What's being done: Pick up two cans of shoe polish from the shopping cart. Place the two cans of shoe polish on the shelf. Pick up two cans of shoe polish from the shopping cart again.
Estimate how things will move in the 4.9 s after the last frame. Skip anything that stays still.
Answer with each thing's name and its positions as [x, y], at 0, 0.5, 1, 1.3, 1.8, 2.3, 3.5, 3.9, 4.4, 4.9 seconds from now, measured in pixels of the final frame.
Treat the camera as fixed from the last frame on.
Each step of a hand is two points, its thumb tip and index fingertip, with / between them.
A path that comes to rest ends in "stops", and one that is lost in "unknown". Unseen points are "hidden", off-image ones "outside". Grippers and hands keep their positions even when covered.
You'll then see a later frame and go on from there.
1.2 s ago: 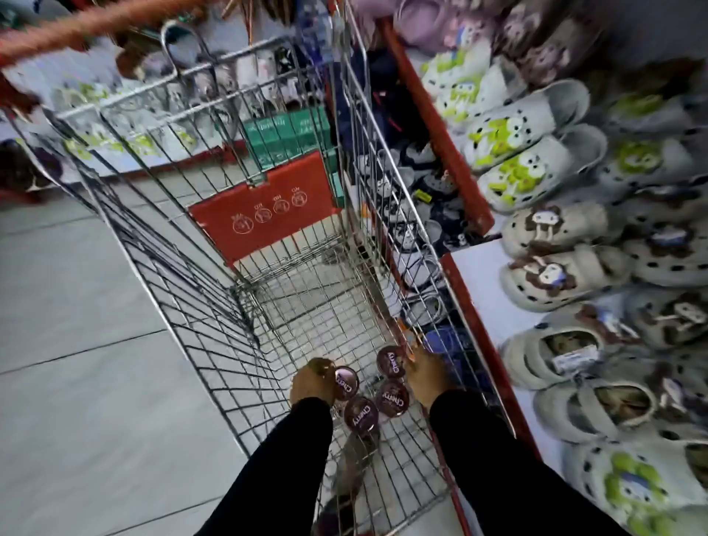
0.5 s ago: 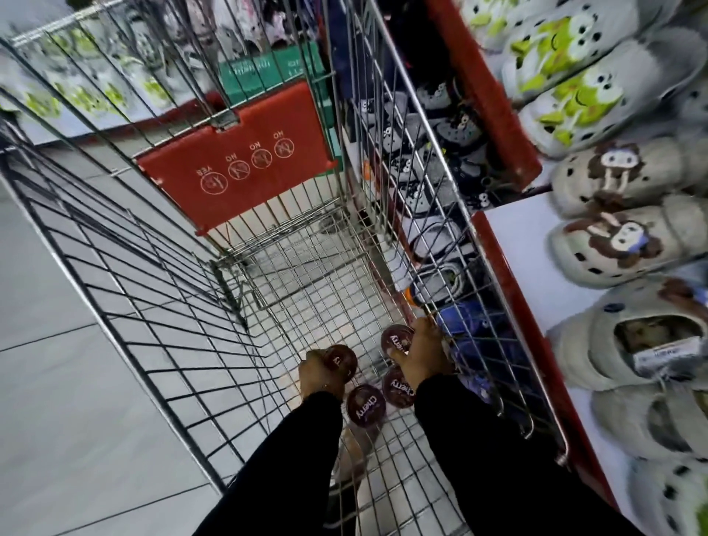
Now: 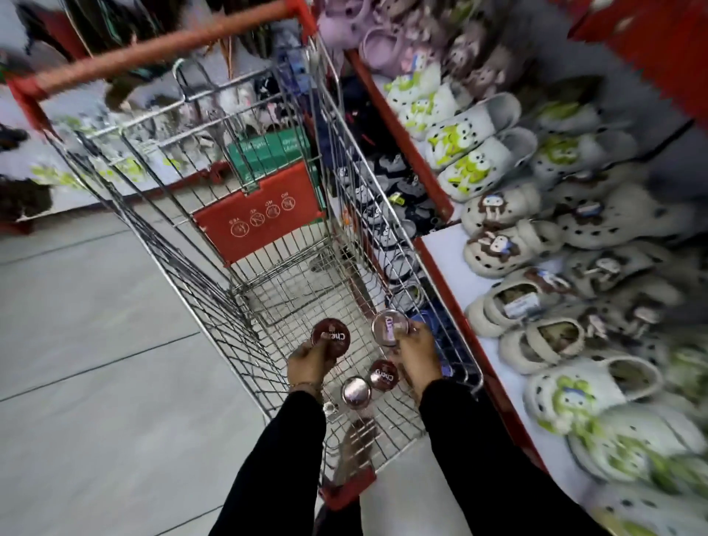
maroon Cherry shoe polish tin: [331, 337] [416, 361] hidden hidden hidden hidden hidden hidden hidden hidden
maroon Cherry shoe polish tin: [389, 328] [526, 353] hidden hidden hidden hidden hidden hidden hidden hidden
left hand: [328, 341]/[327, 350] [410, 355]/[407, 360] unknown
right hand: [397, 334]/[402, 323] [561, 361]/[561, 338] unknown

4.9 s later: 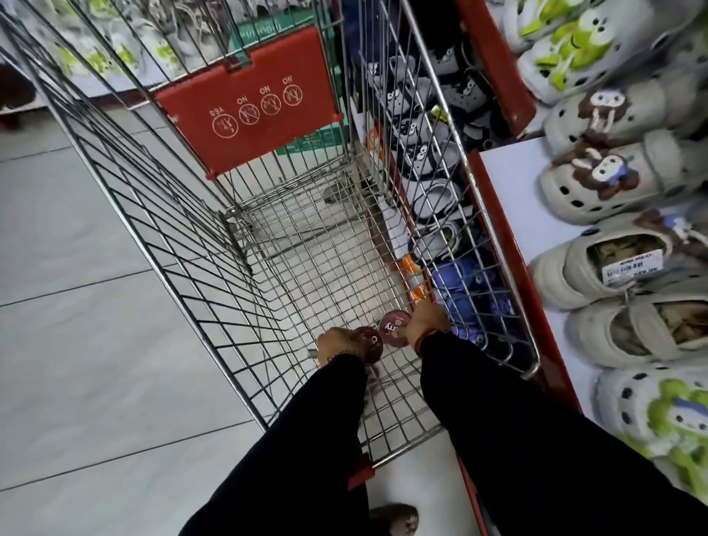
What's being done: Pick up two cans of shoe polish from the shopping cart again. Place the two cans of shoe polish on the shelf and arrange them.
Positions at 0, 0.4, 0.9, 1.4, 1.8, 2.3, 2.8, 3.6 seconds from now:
maroon Cherry shoe polish tin: [367, 344] [354, 330] [510, 427] hidden hidden hidden hidden hidden
maroon Cherry shoe polish tin: [396, 328] [412, 314] outside hidden hidden hidden hidden hidden
left hand: [369, 338]/[350, 339] [353, 323]/[339, 327] [480, 396]/[469, 409] unknown
right hand: [398, 333]/[419, 315] [425, 313]/[436, 312] outside unknown

